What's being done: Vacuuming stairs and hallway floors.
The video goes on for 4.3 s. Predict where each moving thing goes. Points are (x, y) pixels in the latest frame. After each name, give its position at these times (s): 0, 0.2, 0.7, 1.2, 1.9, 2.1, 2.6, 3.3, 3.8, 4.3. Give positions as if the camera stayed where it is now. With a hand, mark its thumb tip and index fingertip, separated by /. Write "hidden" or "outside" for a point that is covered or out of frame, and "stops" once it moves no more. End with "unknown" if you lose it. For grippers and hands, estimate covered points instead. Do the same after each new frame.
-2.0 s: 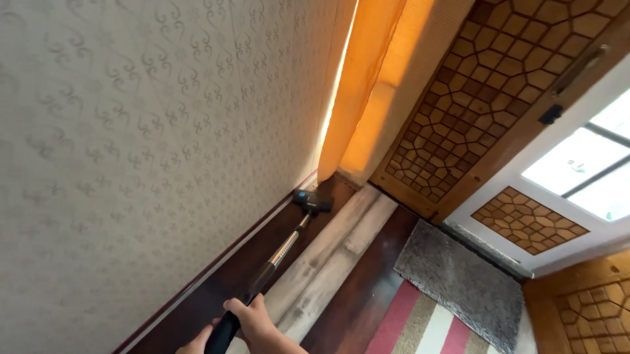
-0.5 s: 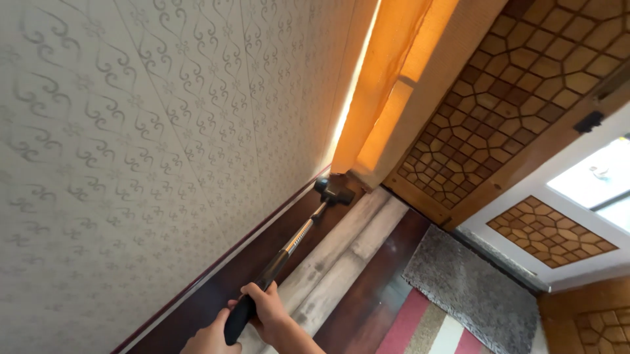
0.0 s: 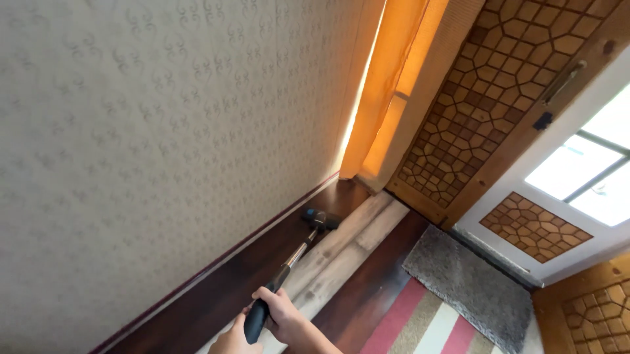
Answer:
vacuum cleaner wand with black floor head: (287, 267) (282, 302) outside outside outside outside outside outside outside outside
left hand: (258, 349)/(242, 308) outside/(233, 347) outside outside outside outside outside outside outside outside
right hand: (255, 292)/(260, 292) (245, 337)/(250, 340) outside outside outside outside outside outside outside outside

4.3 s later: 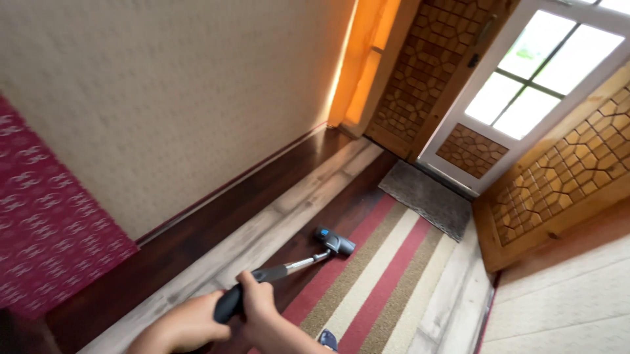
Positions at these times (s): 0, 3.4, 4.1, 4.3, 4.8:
vacuum cleaner wand with black floor head: (286, 269) (354, 163) (367, 213) (373, 234) (363, 213)
left hand: (226, 333)/(235, 312) (317, 261)/(319, 263) (340, 265)/(339, 268) (363, 267)/(362, 269) (350, 265)/(349, 266)
right hand: (241, 274)/(241, 284) (369, 199)/(367, 185) (408, 256)/(404, 234) (412, 262)/(410, 240) (416, 254)/(406, 234)

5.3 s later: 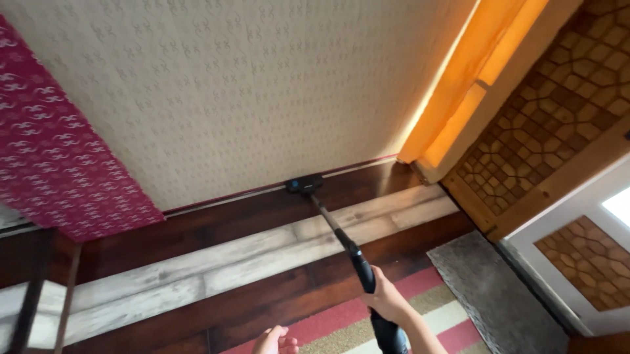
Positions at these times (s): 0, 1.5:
vacuum cleaner wand with black floor head: (340, 234) (333, 300)
left hand: (284, 328)/(286, 327) outside
right hand: (364, 298)/(366, 267) outside/(381, 352)

